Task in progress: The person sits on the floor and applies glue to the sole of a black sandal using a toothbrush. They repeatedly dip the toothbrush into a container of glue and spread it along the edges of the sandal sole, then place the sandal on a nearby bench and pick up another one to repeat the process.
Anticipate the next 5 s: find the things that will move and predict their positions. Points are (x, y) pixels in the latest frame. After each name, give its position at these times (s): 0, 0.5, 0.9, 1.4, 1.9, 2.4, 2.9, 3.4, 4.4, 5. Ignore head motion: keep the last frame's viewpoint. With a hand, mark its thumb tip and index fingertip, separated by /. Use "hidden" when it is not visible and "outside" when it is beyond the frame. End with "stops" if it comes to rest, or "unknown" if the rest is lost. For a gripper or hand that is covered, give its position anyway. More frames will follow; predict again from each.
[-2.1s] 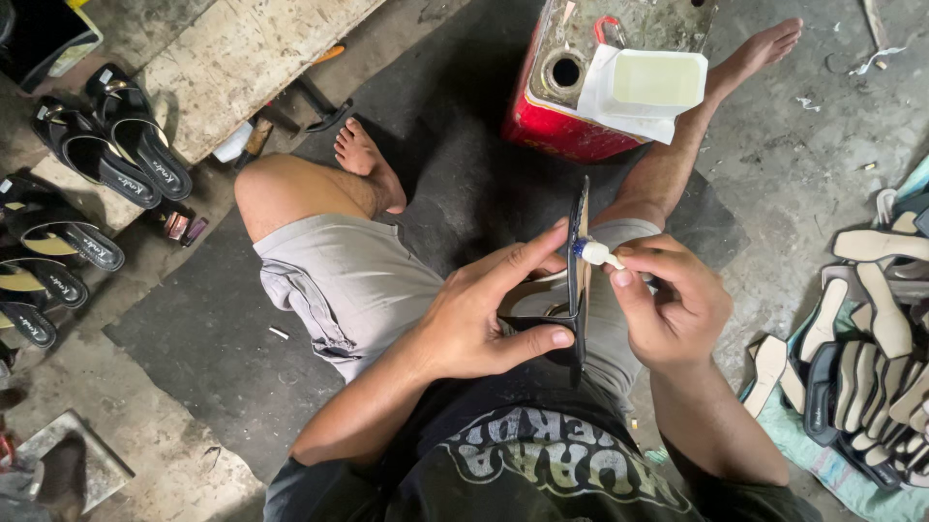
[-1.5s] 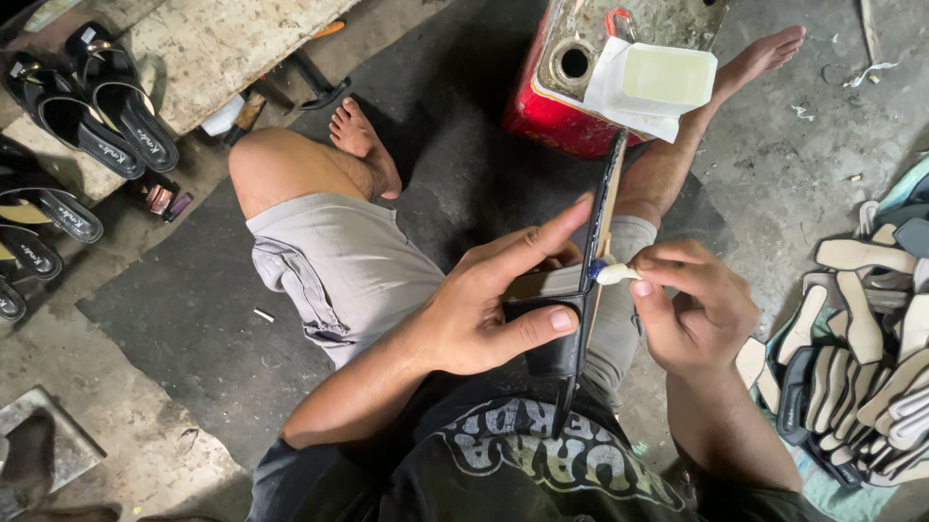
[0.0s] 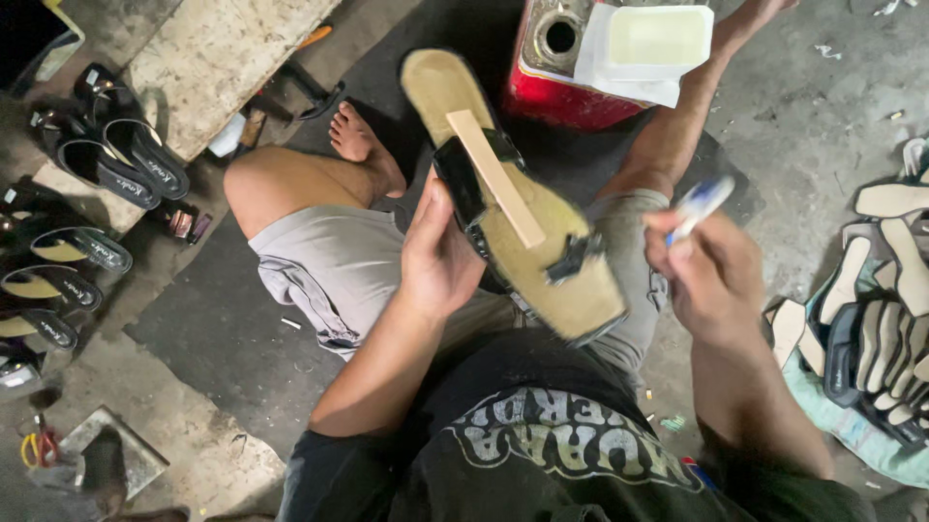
white and blue toothbrush: (688, 220) (697, 153) (704, 100) (602, 96) (620, 144) (557, 184) (560, 179) (574, 213) (637, 274) (656, 243)
black sandal with tan underside: (508, 196) (569, 246) (583, 224) (549, 209) outside outside outside outside stops
black sandal with tan underside: (133, 135) (133, 135) (133, 135) (133, 135) (133, 135) (133, 135) (133, 135) (133, 135) (526, 227) (489, 280)
left hand: (439, 188)/(470, 137) (544, 307)/(491, 266) (497, 232)/(482, 182) (503, 166)/(515, 140) outside outside outside (207, 172)/(131, 163) (415, 247)/(476, 193) (455, 260)/(526, 251)
right hand: (679, 242)/(655, 216) (611, 211)/(572, 199) (622, 191)/(627, 153) (575, 179)/(571, 141) (579, 168)/(598, 169) (526, 205)/(544, 205) (527, 200)/(547, 201) (543, 233)/(558, 236) (576, 327)/(608, 312) (656, 264)/(673, 250)

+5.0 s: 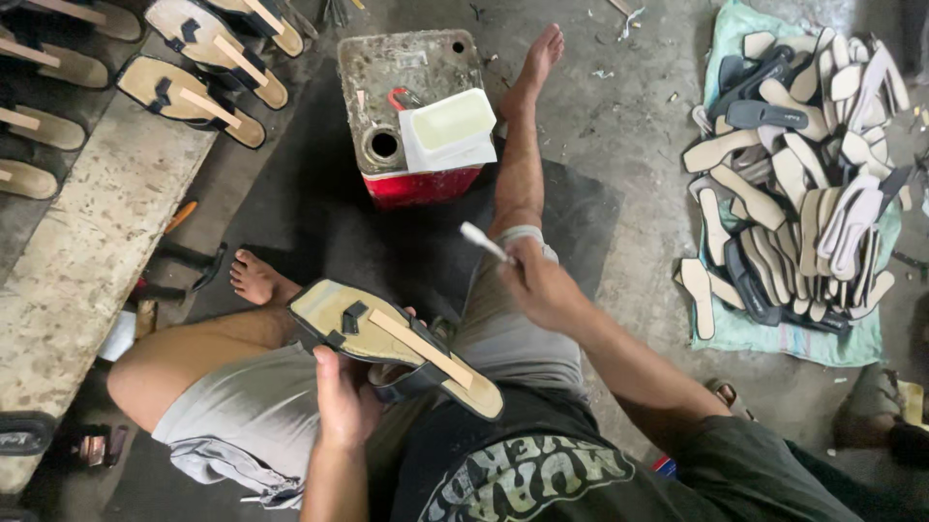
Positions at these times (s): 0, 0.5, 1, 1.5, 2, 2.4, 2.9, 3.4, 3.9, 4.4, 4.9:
white and blue toothbrush: (495, 249) (459, 140) (479, 129) (452, 268) (440, 289) (448, 329) (444, 322) (435, 278) (456, 341) (457, 350) (460, 339)
black sandal with tan underside: (395, 348) (400, 327) (391, 321) (427, 317) (441, 315) (439, 316) (441, 315) (447, 331) (433, 306) (446, 318) (454, 327)
left hand: (310, 351)/(386, 310) (398, 364)/(349, 312) (414, 361)/(342, 300) (437, 359)/(373, 336) (450, 375)/(400, 350) (448, 375)/(399, 359) (451, 371)/(387, 367) (453, 382)/(383, 378) (445, 363)/(374, 353) (452, 378)/(369, 344) (453, 389)/(375, 336)
right hand: (503, 266)/(512, 248) (480, 149)/(470, 137) (496, 134)/(487, 125) (478, 278)/(463, 264) (463, 291)/(454, 280) (465, 321)/(455, 310) (466, 320)/(456, 310) (462, 286)/(451, 270) (473, 335)/(462, 327) (467, 344)/(463, 334) (468, 332)/(465, 320)

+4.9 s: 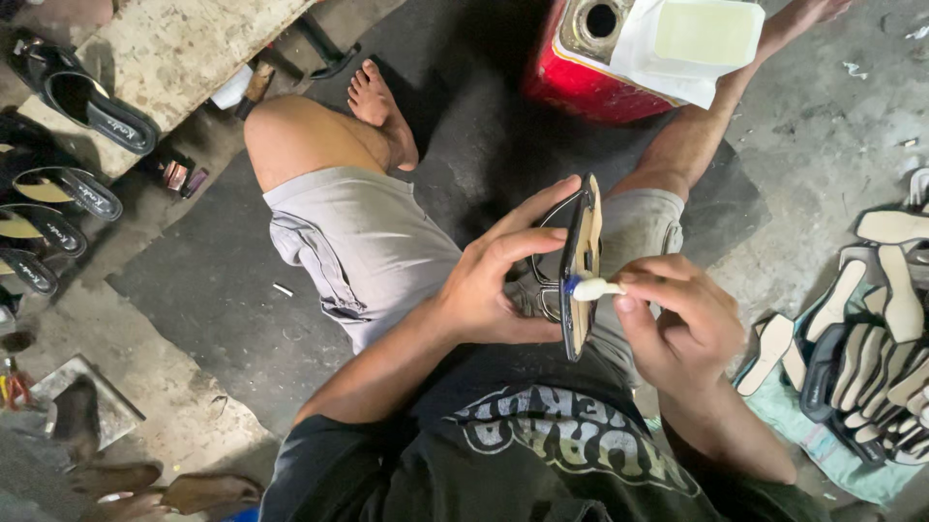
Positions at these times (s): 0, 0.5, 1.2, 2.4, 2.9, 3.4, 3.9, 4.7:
white and blue toothbrush: (608, 289) (616, 306) (628, 299) (634, 284) (631, 285) (620, 267) (601, 243) (666, 197)
black sandal with tan underside: (578, 268) (582, 275) (592, 301) (587, 308) (587, 308) (588, 312) (547, 277) (514, 155)
left hand: (572, 330)/(559, 237) (577, 340)/(565, 224) (570, 347)/(594, 233) (542, 277)/(587, 218) (541, 271)/(588, 216) (533, 287)/(583, 225) (487, 222)/(537, 193) (480, 176)/(557, 182)
right hand: (618, 288)/(630, 276) (625, 303)/(638, 294) (651, 281)/(661, 279) (666, 275)/(672, 272) (660, 273)/(671, 271) (647, 265)/(656, 256) (633, 252)/(639, 237) (648, 223)/(652, 196)

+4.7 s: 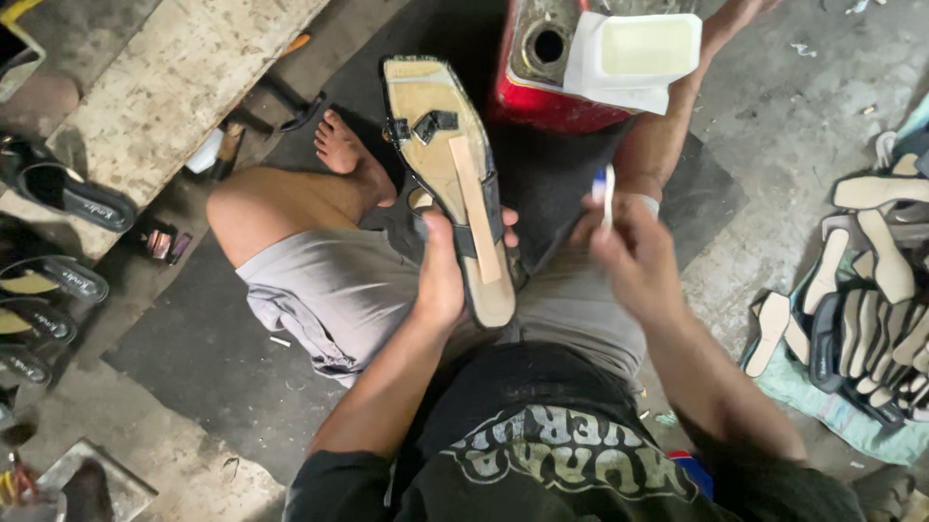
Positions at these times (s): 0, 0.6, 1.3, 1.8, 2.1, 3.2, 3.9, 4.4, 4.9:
white and blue toothbrush: (607, 203) (663, 73) (566, 211) (555, 283) (555, 284) (539, 306) (588, 364) (679, 270) (626, 69)
black sandal with tan underside: (453, 188) (469, 221) (522, 259) (512, 240) (492, 234) (447, 215) (454, 212) (531, 224) (487, 220)
left hand: (423, 216)/(501, 206) (431, 228)/(490, 230) (484, 274)/(532, 310) (474, 281)/(525, 297) (460, 300)/(508, 235) (445, 285)/(443, 203) (415, 241)/(440, 181) (533, 264)/(510, 204) (515, 256)/(449, 189)
right hand: (595, 231)/(595, 204) (686, 89)/(684, 80) (589, 225)/(591, 215) (570, 283)/(578, 279) (571, 288)/(574, 279) (562, 314)/(558, 301) (535, 363)/(558, 329) (599, 257)/(625, 251) (648, 86)/(645, 72)

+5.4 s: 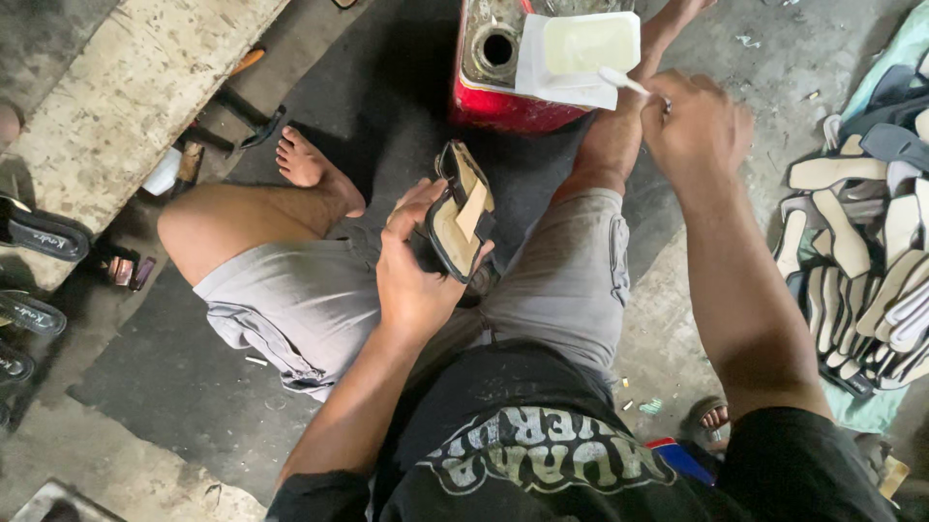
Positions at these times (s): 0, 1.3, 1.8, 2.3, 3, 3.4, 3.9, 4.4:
white and blue toothbrush: (633, 86) (533, 308) (540, 298) (559, 206) (564, 213) (549, 256) (544, 273) (529, 317)
black sandal with tan underside: (460, 213) (477, 221) (501, 242) (523, 280) (510, 309) (493, 303) (496, 298) (486, 281)
left hand: (489, 245)/(425, 207) (487, 257)/(462, 248) (512, 282)/(480, 244) (512, 325)/(498, 247) (488, 314)/(495, 231) (473, 303)/(478, 218) (472, 295)/(476, 210) (446, 279)/(458, 209)
right hand: (653, 106)/(650, 90) (549, 308)/(551, 297) (555, 300)/(557, 290) (575, 230)/(578, 214) (586, 219)/(593, 209) (567, 250)/(576, 245) (562, 261)/(570, 254) (552, 287)/(554, 281)

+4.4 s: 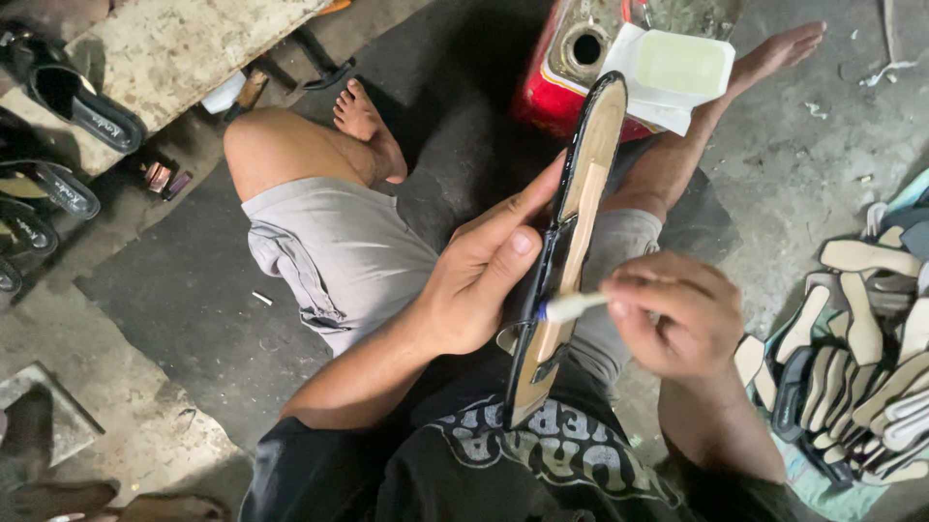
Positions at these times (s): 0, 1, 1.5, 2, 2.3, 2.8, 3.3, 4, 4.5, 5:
white and blue toothbrush: (584, 303) hidden hidden (630, 137) (609, 190) (576, 194) (573, 184) (579, 206) (560, 206) (646, 241)
black sandal with tan underside: (566, 254) (609, 243) (623, 228) (520, 126) outside outside outside stops
black sandal with tan underside: (73, 96) (73, 96) (73, 96) (73, 96) (73, 96) (73, 96) (73, 96) (32, 105) (87, 170) (600, 159)
left hand: (532, 241)/(553, 178) (574, 302)/(521, 242) (522, 223)/(494, 140) (482, 126)/(498, 98) outside outside outside (138, 150)/(106, 156) (149, 196)/(167, 223) (532, 296)/(540, 278)
right hand: (614, 280)/(619, 274) (630, 227)/(586, 213) (642, 208)/(620, 182) (605, 145)/(591, 129) (579, 198)/(582, 207) (545, 215)/(548, 225) (540, 207)/(546, 218) (548, 230)/(556, 239) (525, 233)/(537, 234) (572, 268)/(605, 272)

